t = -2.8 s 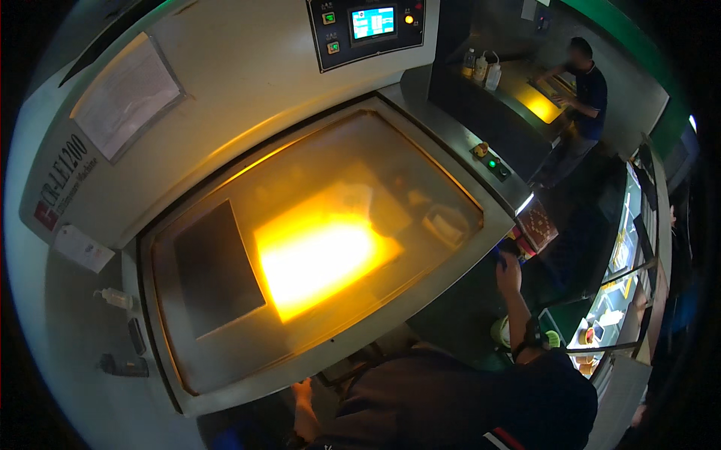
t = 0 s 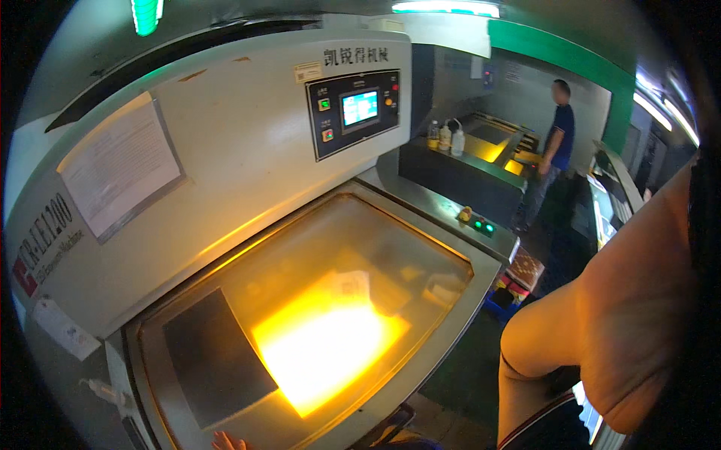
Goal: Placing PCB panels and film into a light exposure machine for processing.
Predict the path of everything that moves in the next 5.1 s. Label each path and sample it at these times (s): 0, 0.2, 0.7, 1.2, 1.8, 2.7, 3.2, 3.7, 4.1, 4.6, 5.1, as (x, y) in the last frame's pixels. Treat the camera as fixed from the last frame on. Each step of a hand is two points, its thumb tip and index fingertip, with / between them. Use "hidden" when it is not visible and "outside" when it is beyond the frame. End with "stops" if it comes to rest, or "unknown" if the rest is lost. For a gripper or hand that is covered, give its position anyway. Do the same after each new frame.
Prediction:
metal exposure frame with clear lid and black handle: hidden hidden hidden (243, 278) (278, 350) (248, 406) (268, 343) (368, 266) stops
gray-white PCB panel with film: hidden hidden hidden hidden (308, 309) (344, 342) (364, 359) (384, 384) (488, 419) (602, 422) (627, 410)
green PCB panel with film: hidden hidden hidden hidden (235, 364) (235, 364) (235, 364) (263, 411) (247, 380) (315, 353) outside
left hand: (244, 445)/(224, 437) (275, 448)/(252, 443) outside outside outside unknown

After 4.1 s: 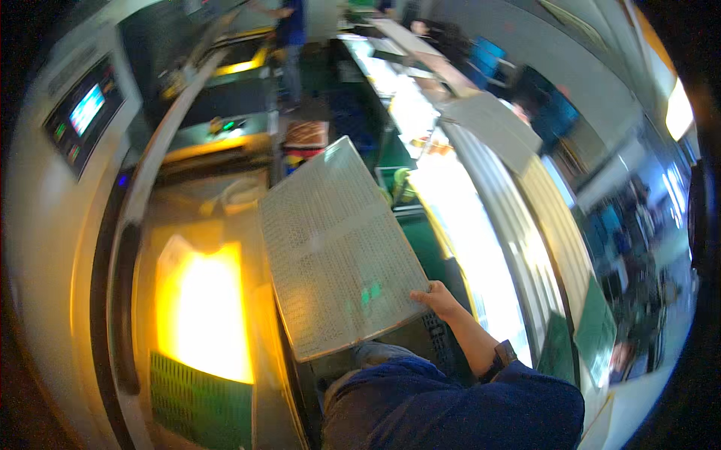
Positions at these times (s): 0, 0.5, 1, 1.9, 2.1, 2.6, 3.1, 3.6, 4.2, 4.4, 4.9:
gray-white PCB panel with film: (338, 253) (478, 194) (497, 172) (497, 172) (497, 172) hidden hidden hidden hidden hidden hidden
green PCB panel with film: (203, 405) (197, 330) (462, 273) (528, 372) (544, 361) (544, 361) (544, 361) (544, 361) hidden hidden hidden
gray-white PCB panel with film: (493, 126) (493, 126) (493, 126) (493, 126) (497, 135) (536, 180) (550, 251) (526, 253) (277, 281) (249, 298) (223, 298)
green PCB panel with film: (595, 332) (595, 332) (595, 332) (595, 332) (594, 333) (570, 259) (599, 265) (466, 347) (196, 377) (221, 418) (232, 414)
left hand: (244, 449)/outside (249, 396)/(230, 386) (423, 303)/(422, 292) (462, 189)/(464, 167) (469, 158)/(481, 141) (501, 194)/(509, 184) (501, 201)/(495, 197) (473, 249)/(468, 247) (236, 423)/(230, 418) outside (273, 423)/(253, 427)
right hand: (408, 297)/(407, 295) (465, 248)/(461, 250) (486, 333)/(475, 334) (541, 405)/(533, 397) (569, 366)/(561, 364) (539, 306)/(532, 305) (545, 332)/(539, 329) (547, 338)/(539, 337) (378, 245)/(368, 243) (295, 236)/(291, 236) (253, 294)/(240, 276)

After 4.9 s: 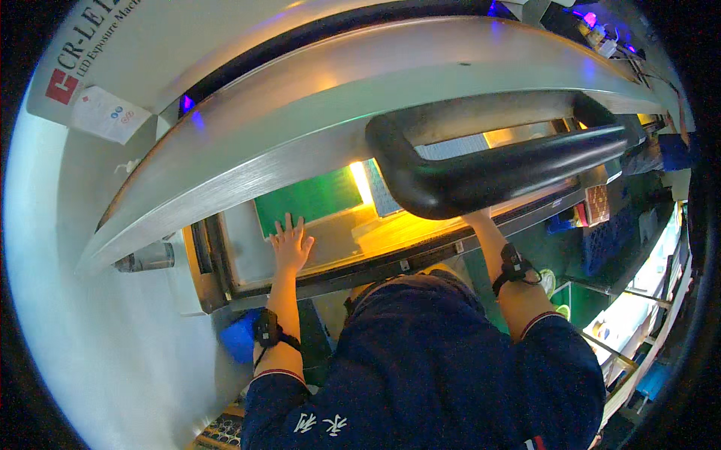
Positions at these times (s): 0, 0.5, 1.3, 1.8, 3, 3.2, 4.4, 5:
metal exposure frame with clear lid and black handle: (360, 96) (360, 96) (373, 147) (395, 140) stops
gray-white PCB panel with film: (434, 163) (398, 126) stops
green PCB panel with film: (308, 198) (299, 182) (287, 157) stops
yellow squeegee with blue edge: hidden hidden hidden hidden (528, 307) (538, 266) (291, 185) (297, 95)
right hand: (448, 196)/(461, 176) (481, 163)/(527, 146) (443, 280)/(452, 271) (435, 312)/(432, 301) (524, 341)/(526, 331) (543, 308)/(542, 299) (337, 171)/(325, 158) (342, 86)/(325, 75)

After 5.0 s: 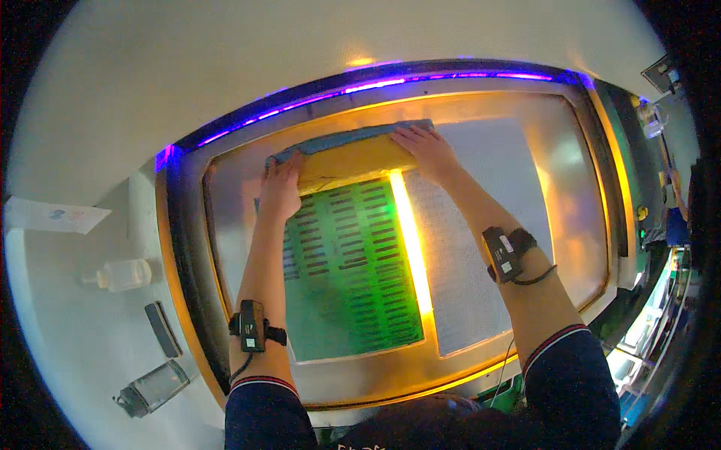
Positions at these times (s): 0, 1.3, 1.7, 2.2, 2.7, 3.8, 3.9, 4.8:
yellow squeegee with blue edge: (351, 157) (430, 121) (497, 315) (490, 149) (504, 269) (518, 311) (502, 321) (512, 131)
left hand: (288, 188)/(297, 154) (371, 150)/(383, 119) (449, 348)/(457, 319) (450, 167)/(460, 139) (466, 293)/(468, 260) (478, 356)/(485, 328) (450, 366)/(466, 335) (479, 166)/(472, 138)
right hand: (419, 157)/(396, 134) (487, 126)/(467, 104) (549, 299)/(537, 286) (535, 147)/(523, 131) (557, 257)/(546, 248) (588, 269)/(586, 254) (562, 293)/(573, 274) (560, 311)/(572, 294)

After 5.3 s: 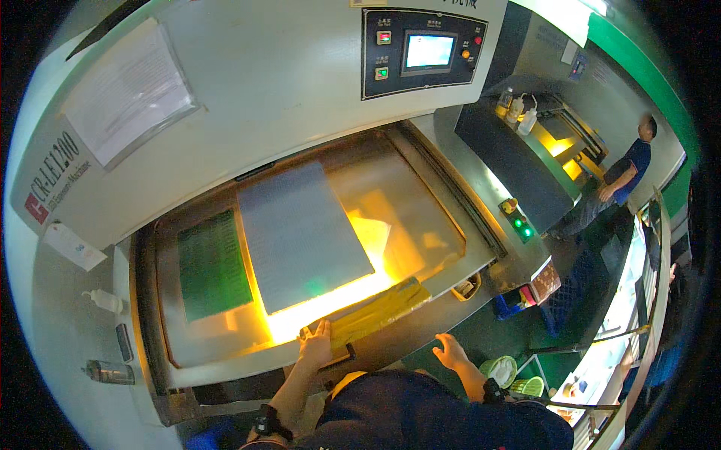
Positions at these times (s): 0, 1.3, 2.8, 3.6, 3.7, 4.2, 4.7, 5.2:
metal exposure frame with clear lid and black handle: hidden (308, 239) (231, 402) stops
yellow squeegee with blue edge: (372, 313) (349, 335) hidden hidden hidden hidden hidden hidden
black PCB panel with film: hidden (205, 245) (205, 319) (292, 441) outside hidden hidden hidden
left hand: (328, 349)/(325, 322) (276, 353)/(300, 350) (219, 355)/(196, 338) (221, 389)/(214, 365) (224, 378)/(211, 359) (244, 374)/(234, 358) (252, 379)/(241, 362) (298, 432)/(300, 417)
right hand: (436, 348)/(441, 335) (450, 372)/(452, 378) (273, 342)/(279, 317) (347, 443)/(345, 443) outside outside outside unknown

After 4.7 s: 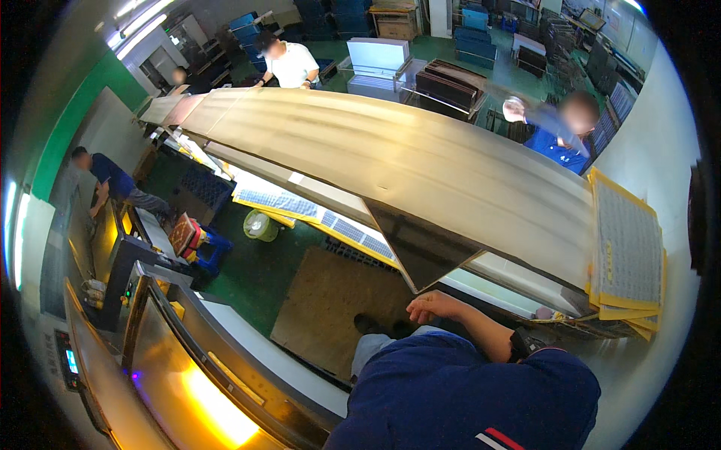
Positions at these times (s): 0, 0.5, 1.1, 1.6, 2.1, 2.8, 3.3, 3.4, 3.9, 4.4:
metal exposure frame with clear lid and black handle: (104, 377) (104, 377) (104, 377) (104, 377) outside (115, 373) (102, 369) (103, 375) (99, 411) (80, 389)
black PCB panel with film: hidden (455, 165) (197, 386) outside outside outside outside stops
gray-white PCB panel with film: hidden hidden hidden hidden hidden hidden (215, 116) (213, 121) (129, 260) (184, 401)
left hand: (283, 433)/(270, 445) (290, 387)/(266, 393) outside (275, 449)/outside outside (154, 426)/(150, 415) (109, 439)/(101, 428) (109, 448)/(96, 434) (97, 432)/(95, 420) (95, 430)/(98, 422)
right hand: (412, 302)/(410, 313) (402, 209)/(385, 212) (248, 391)/(258, 394) (210, 416)/(190, 410) (114, 422)/(95, 410) (161, 406)/(133, 405) (234, 143)/(223, 132) (233, 142)/(226, 135) (175, 228)/(168, 229) (205, 381)/(203, 388)

